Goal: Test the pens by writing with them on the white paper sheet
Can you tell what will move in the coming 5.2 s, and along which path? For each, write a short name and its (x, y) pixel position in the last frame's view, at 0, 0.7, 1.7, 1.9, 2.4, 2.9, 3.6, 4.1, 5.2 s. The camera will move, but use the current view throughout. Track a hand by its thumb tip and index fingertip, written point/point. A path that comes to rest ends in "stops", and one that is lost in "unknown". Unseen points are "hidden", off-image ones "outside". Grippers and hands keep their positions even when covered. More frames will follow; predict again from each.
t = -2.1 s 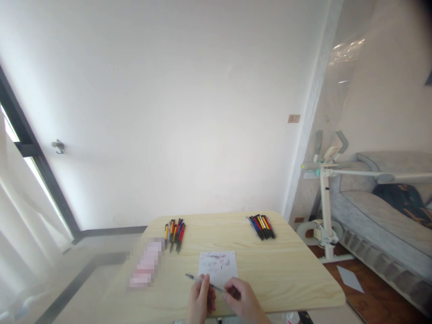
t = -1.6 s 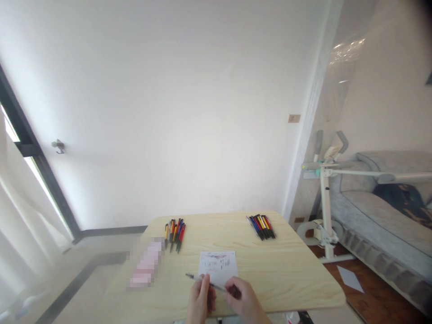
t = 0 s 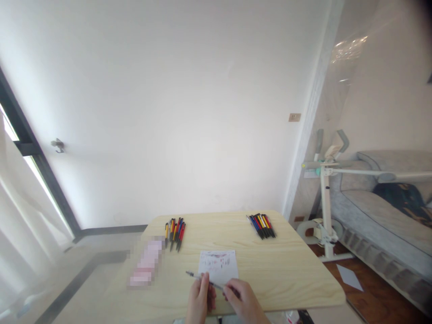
left hand: (207, 273)/(212, 292) (208, 273)/(212, 292) (208, 273)/(213, 293) (208, 273)/(213, 293) (208, 273)/(213, 292) (207, 273)/(213, 293) (208, 273)/(213, 293) (212, 275)/(213, 289) (209, 272)/(210, 276)
right hand: (224, 288)/(226, 301) (224, 292)/(225, 298) (224, 289)/(221, 293) (225, 289)/(220, 289) (225, 289)/(222, 293) (225, 292)/(228, 299) (224, 291)/(227, 301) (225, 286)/(226, 299) (223, 290)/(223, 294)

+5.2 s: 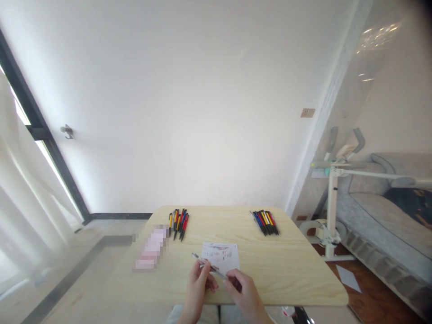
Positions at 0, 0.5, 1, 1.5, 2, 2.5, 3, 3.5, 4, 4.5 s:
left hand: (211, 263)/(212, 267) (209, 262)/(210, 264) (209, 264)/(209, 264) (206, 261)/(207, 263) stops
right hand: (224, 281)/(225, 284) (227, 278)/(226, 279) (228, 277)/(227, 277) (231, 276)/(229, 275) stops

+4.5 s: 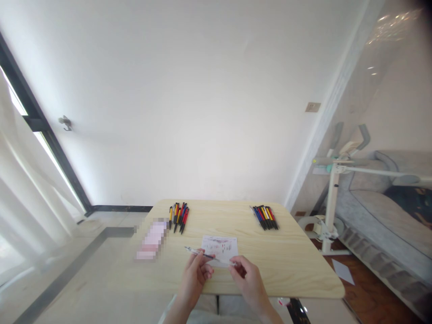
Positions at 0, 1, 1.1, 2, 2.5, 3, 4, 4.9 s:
thin pen refill: (225, 262) (227, 262) (227, 262) (228, 261) (229, 262) (231, 262) (232, 265) (234, 266)
left hand: (205, 253)/(205, 253) (204, 252)/(202, 252) (204, 252)/(202, 252) (206, 252)/(205, 252) (205, 252)/(204, 252) (204, 252)/(203, 251) (199, 249)/(199, 247) (198, 248)/(197, 248)

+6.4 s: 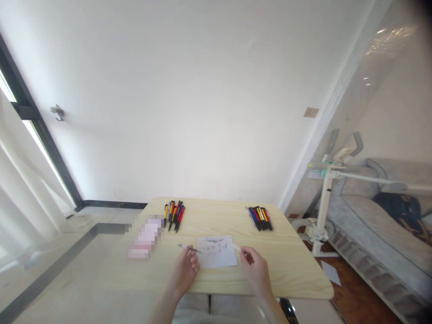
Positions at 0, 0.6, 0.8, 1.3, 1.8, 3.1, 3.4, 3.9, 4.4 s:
left hand: (190, 247)/(191, 248) (191, 247)/(191, 249) (191, 247)/(191, 249) (191, 247)/(191, 249) (191, 247)/(192, 249) (190, 245)/(191, 254) (190, 245)/(189, 257) stops
right hand: (242, 252)/(240, 251) (235, 249)/(235, 252) (235, 250)/(235, 252) (236, 251)/(235, 254) stops

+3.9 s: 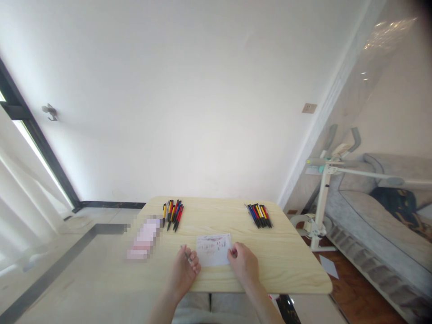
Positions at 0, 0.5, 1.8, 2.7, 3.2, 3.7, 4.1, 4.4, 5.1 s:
right hand: (232, 251)/(234, 255) (232, 251)/(234, 255) (226, 244)/(230, 247) stops

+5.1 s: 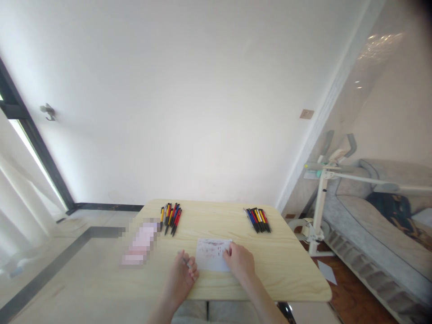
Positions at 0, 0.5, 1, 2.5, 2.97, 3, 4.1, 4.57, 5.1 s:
thin pen refill: (227, 251) (227, 251) (227, 247) (207, 264) (207, 264) (207, 264) (209, 263) (215, 262) (228, 257)
right hand: (229, 251)/(231, 255) (227, 250)/(231, 255) (227, 244)/(231, 252) (210, 265)/(206, 264) (212, 264)/(207, 265) (212, 264)/(207, 265) (215, 264)/(211, 266) (221, 265)/(217, 268) (233, 258)/(230, 261)

